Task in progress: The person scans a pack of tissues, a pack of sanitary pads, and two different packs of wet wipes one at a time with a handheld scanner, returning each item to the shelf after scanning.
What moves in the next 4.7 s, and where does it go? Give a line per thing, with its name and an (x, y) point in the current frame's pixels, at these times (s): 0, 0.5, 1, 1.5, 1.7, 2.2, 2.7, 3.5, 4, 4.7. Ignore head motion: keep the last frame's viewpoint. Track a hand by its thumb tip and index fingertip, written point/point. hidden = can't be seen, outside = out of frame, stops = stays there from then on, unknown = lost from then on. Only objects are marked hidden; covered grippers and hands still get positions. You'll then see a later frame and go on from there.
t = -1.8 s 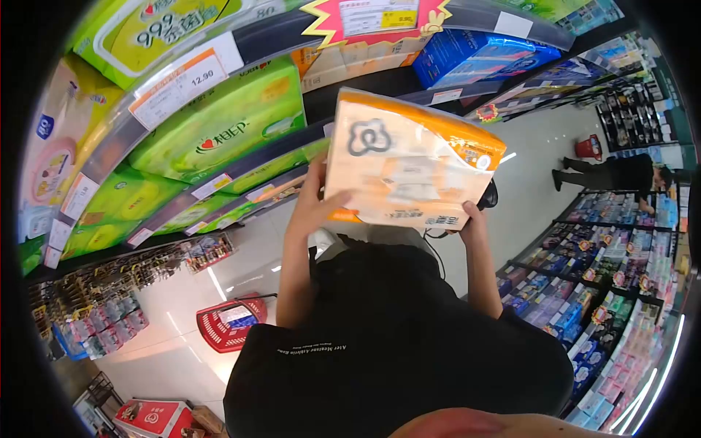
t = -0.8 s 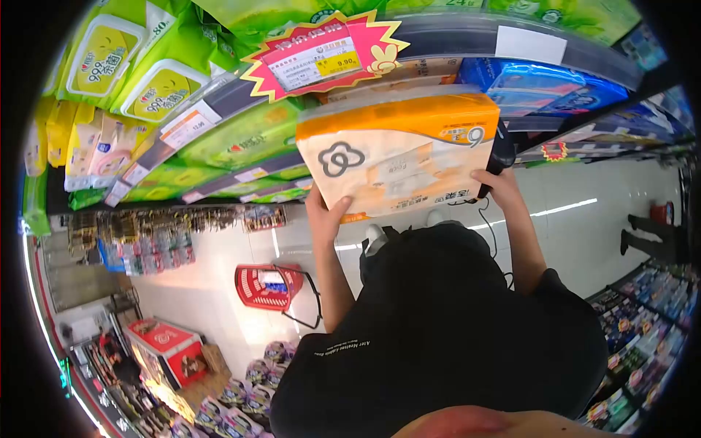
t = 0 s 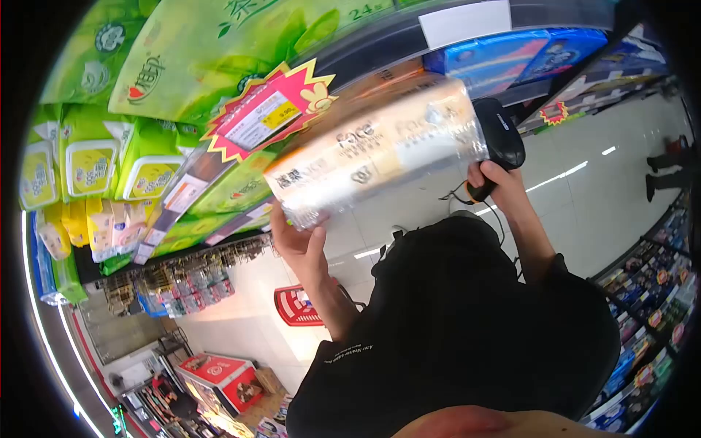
orange and white tissue pack: (375, 148) (356, 106) (368, 110) stops
black handheld barcode scanner: (498, 140) (487, 128) (506, 146) (552, 132) (556, 118) (563, 119) (552, 139) (507, 223) (429, 324) (409, 356)
blue Vinda tissue pack: (487, 64) (487, 64) (487, 64) (471, 59) (483, 66) (486, 121) (483, 155) (411, 227) (389, 261) (387, 283)
left hand: (324, 226)/(280, 196) (343, 164)/(304, 136) (428, 116)/(438, 82) (475, 80)/(432, 36) (486, 101)/(474, 44) (436, 136)/(450, 126) (485, 184)/(460, 147) (367, 247)/(384, 207) (348, 289)/(361, 255) (349, 312)/(365, 282)
right hand: (481, 167)/(470, 144) (470, 156)/(456, 111) (489, 170)/(485, 146) (537, 150)/(533, 123) (547, 133)/(534, 107) (561, 135)/(538, 107) (547, 165)/(538, 133) (483, 257)/(488, 223) (419, 349)/(423, 332) (400, 375)/(398, 356)

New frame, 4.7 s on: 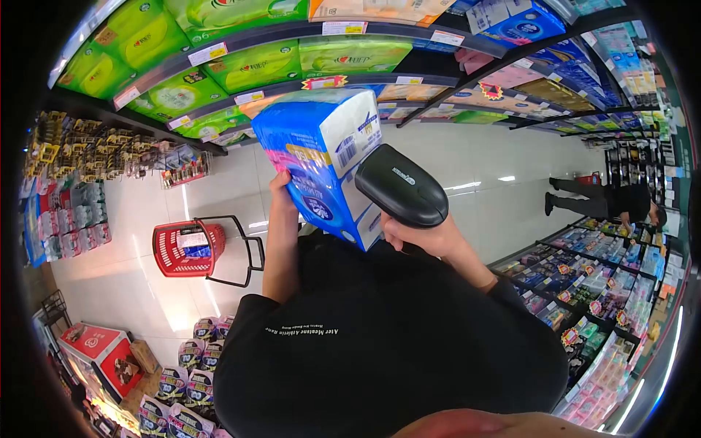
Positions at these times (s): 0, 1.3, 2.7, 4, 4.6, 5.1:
black handheld barcode scanner: (402, 187) (435, 145) (507, 64) (528, 56) (512, 45) (513, 57)
blue Vinda tissue pack: (323, 166) (366, 132) (457, 51) (493, 5) (478, 16) outside
left hand: (282, 175)/(306, 146) (333, 128)/(351, 127) (444, 92)/(429, 73) (508, 33)/(524, 20) (508, 58)/(521, 40) (507, 25)/(524, 10)
right hand: (384, 226)/(379, 196) (418, 165)/(421, 154) (505, 80)/(497, 60) (526, 65)/(516, 44) (500, 51)/(502, 36) (506, 64)/(501, 53)

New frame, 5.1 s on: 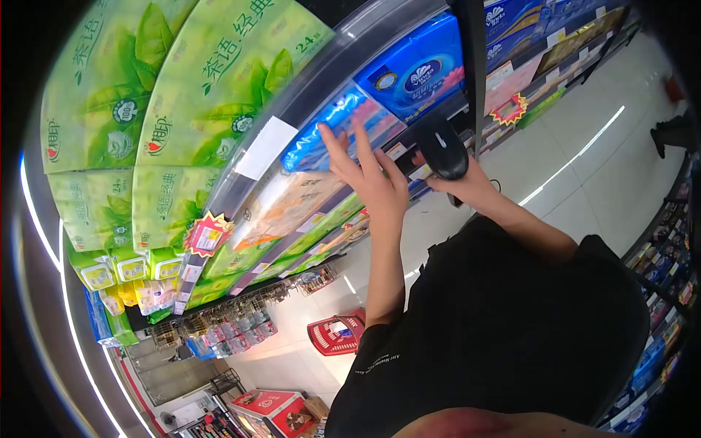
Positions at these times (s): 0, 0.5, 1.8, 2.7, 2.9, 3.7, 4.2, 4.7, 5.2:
black handheld barcode scanner: (441, 147) (467, 135) (514, 180) (392, 331) (392, 322) (403, 315) (409, 312) (384, 369) (382, 363)
blue Vinda tissue pack: (416, 72) (420, 76) (439, 197) (369, 282) (363, 288) (385, 309) (383, 298) (393, 303) (393, 307)
left hand: (377, 152)/(362, 118) (407, 102)/(387, 66) (426, 221)/(420, 201) (336, 314)/(341, 293) (332, 323)/(338, 304) (339, 358)/(355, 330) (344, 322)/(358, 303) (359, 337)/(362, 311) (360, 338)/(360, 312)
right hand: (431, 181)/(424, 160) (455, 165)/(450, 145) (498, 205)/(501, 181) (395, 351)/(396, 335) (393, 343)/(396, 327) (405, 336)/(397, 324) (401, 319)/(406, 319) (389, 384)/(392, 375) (386, 378)/(388, 369)

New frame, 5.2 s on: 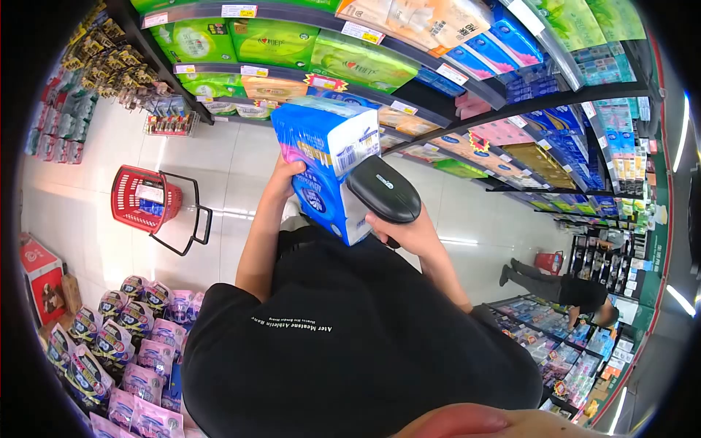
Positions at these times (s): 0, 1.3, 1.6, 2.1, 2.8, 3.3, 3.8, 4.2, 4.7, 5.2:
black handheld barcode scanner: (384, 189) (412, 152) (472, 141) (514, 164) (530, 132) (548, 135) (542, 124) (533, 127) (498, 127) (441, 103)
blue Vinda tissue pack: (326, 170) (333, 137) (408, 128) (497, 128) (494, 105) (532, 100) (530, 79) stops
left hand: (302, 163)/(312, 139) (313, 135)/(320, 124) (372, 108)/(375, 106) (501, 138)/(490, 94) (474, 113)/(464, 111) (545, 138)/(524, 92) (535, 100)/(552, 77) (535, 102)/(552, 90) (502, 125)/(512, 110) (388, 147)/(387, 138)
right hand: (368, 220)/(370, 210) (403, 176)/(402, 167) (461, 154)/(461, 145) (499, 163)/(501, 149) (521, 135)/(523, 126) (543, 137)/(537, 133) (532, 123)/(531, 110) (525, 127)/(529, 115) (489, 132)/(486, 123) (433, 114)/(431, 113)

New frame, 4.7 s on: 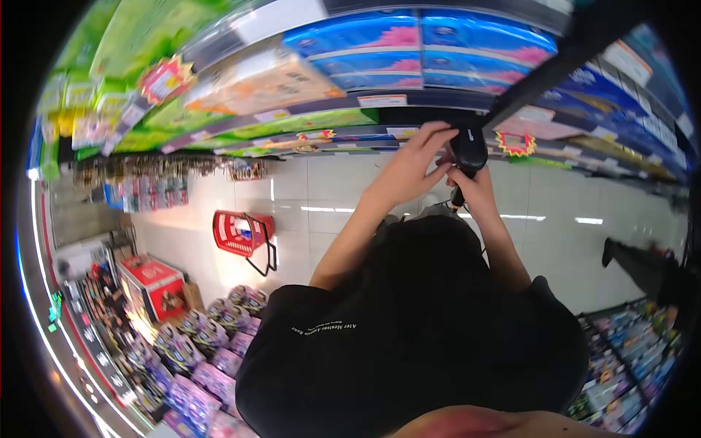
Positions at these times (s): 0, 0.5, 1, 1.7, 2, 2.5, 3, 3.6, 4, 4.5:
black handheld barcode scanner: (469, 151) (344, 169) (249, 219) (247, 161) (234, 149) (232, 138) (227, 158) (238, 152) (211, 182) (219, 205)
green tissue pack: hidden (206, 145) (206, 145) (206, 145) (206, 147) (199, 150) (211, 164) (201, 175) (198, 200) (187, 213)
left hand: (445, 163)/(454, 131) (319, 224)/(319, 214) (229, 198)/(234, 200) (192, 142)/(196, 141) (193, 144)/(198, 146) (196, 156)/(201, 159) (202, 173)/(207, 181) (192, 188)/(194, 184) (182, 227)/(189, 216) (185, 253)/(183, 235)
right hand: (448, 169)/(446, 153) (335, 188)/(339, 184) (249, 239)/(252, 231) (242, 175)/(248, 172) (236, 162)/(236, 154) (233, 153)/(236, 141) (227, 171)/(230, 162) (238, 165)/(242, 158) (207, 193)/(211, 184) (217, 203)/(217, 203)

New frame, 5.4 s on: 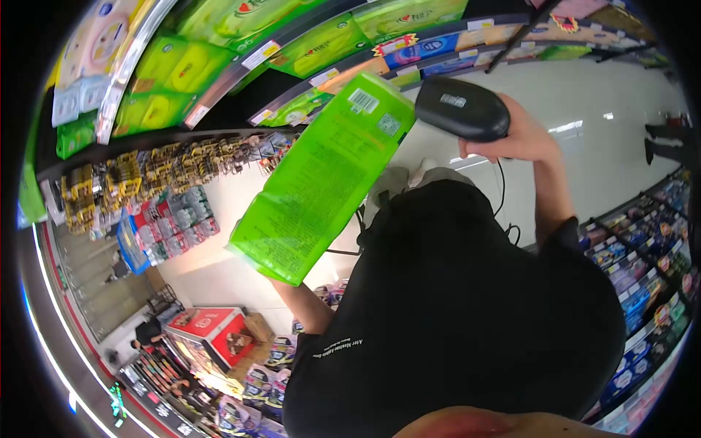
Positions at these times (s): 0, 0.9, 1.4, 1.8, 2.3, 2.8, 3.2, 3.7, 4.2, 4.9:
black handheld barcode scanner: (462, 109) (431, 117) (431, 117) (423, 97) (358, 96) (318, 94) (305, 99) (292, 85) (294, 75) (288, 80)
green tissue pack: (323, 177) (322, 216) (330, 222) (313, 216) (269, 175) (279, 145) (268, 128) (258, 125) (259, 123) (242, 112)
left hand: (293, 249)/(260, 213) (304, 359)/(277, 319) (296, 362)/(273, 321) (277, 363)/(257, 322) (228, 247)/(232, 219) (262, 181)/(262, 174) (255, 163)/(260, 155) (248, 153)/(254, 146) (250, 154)/(254, 147) (227, 118)/(238, 118)
right hand: (471, 138)/(460, 109) (456, 119)/(427, 91) (458, 120)/(423, 83) (437, 112)/(418, 65) (355, 111)/(339, 116) (311, 96)/(312, 97) (299, 100)/(300, 100) (288, 93)/(289, 90) (293, 86)/(293, 84) (281, 85)/(282, 84)

